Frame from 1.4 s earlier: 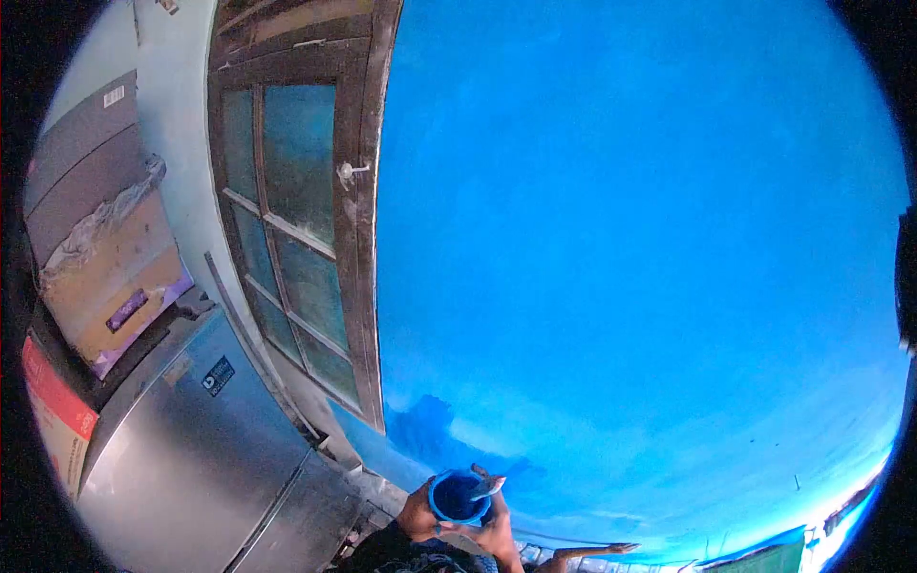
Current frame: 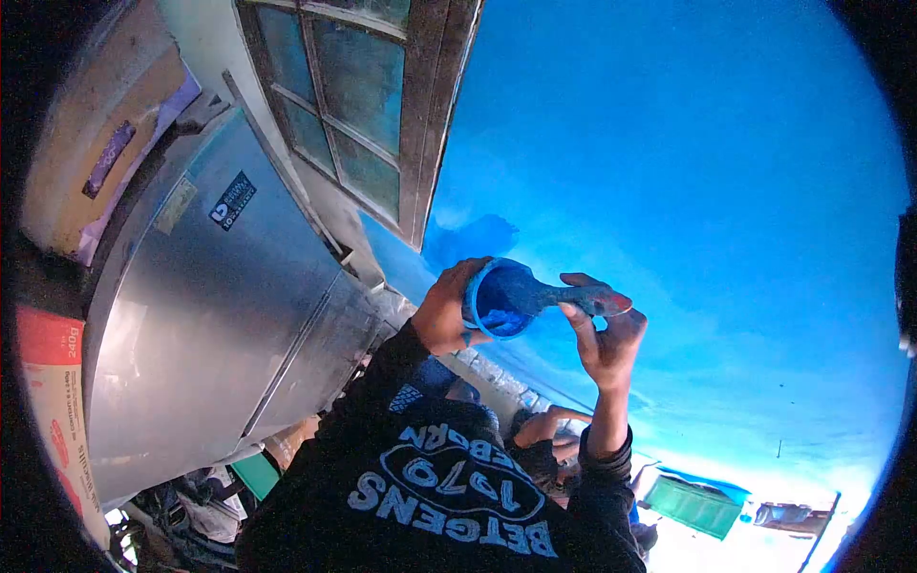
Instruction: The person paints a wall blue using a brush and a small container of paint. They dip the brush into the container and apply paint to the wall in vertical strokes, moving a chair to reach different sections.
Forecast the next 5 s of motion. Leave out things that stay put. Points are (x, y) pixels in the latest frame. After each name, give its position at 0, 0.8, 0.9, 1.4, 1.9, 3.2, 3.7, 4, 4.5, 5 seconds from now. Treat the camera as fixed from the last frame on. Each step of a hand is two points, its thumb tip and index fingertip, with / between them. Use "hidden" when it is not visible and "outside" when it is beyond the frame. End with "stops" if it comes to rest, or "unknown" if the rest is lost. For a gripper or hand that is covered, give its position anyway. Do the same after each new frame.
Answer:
small blue paint container: (500, 299) (435, 244) (433, 251) (453, 279) (460, 284) (481, 308) (461, 303) (470, 284) (485, 286) (479, 282)
paintbrush with red-tipped handle: (562, 297) (486, 234) (479, 242) (496, 267) (513, 269) (532, 293) (536, 283) (548, 267) (545, 275) (561, 269)
left hand: (492, 337)/(490, 263) (448, 296)/(428, 209) (449, 302)/(424, 222) (477, 314)/(444, 251) (475, 320)/(445, 257) (500, 333)/(467, 282) (493, 334)/(447, 284) (499, 321)/(450, 260) (498, 320)/(464, 260) (501, 316)/(468, 258)
right hand: (564, 297)/(572, 287) (476, 251)/(491, 226) (465, 256)/(479, 235) (488, 284)/(499, 260) (520, 258)/(514, 262) (547, 281)/(533, 286) (583, 268)/(559, 282) (604, 262)/(576, 273) (565, 258)/(548, 269) (597, 256)/(575, 263)

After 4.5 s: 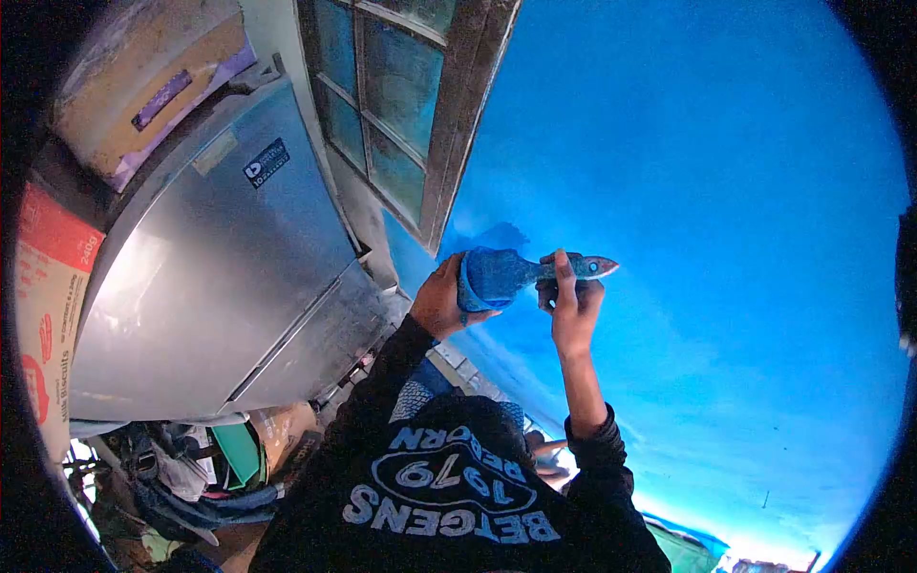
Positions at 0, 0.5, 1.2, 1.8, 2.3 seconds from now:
small blue paint container: (486, 281) (481, 277) (488, 304) (440, 322) (349, 335)
paintbrush with red-tipped handle: (542, 271) (559, 271) outside (498, 228) (602, 104)
left hand: (494, 316)/(470, 253) (498, 312)/(473, 252) (503, 336)/(482, 286) (461, 352)/(428, 306) (353, 344)/(342, 313)
right hand: (562, 256)/(546, 267) (595, 261)/(575, 268) (673, 12)/outside (490, 259)/(487, 244) (592, 129)/(601, 111)

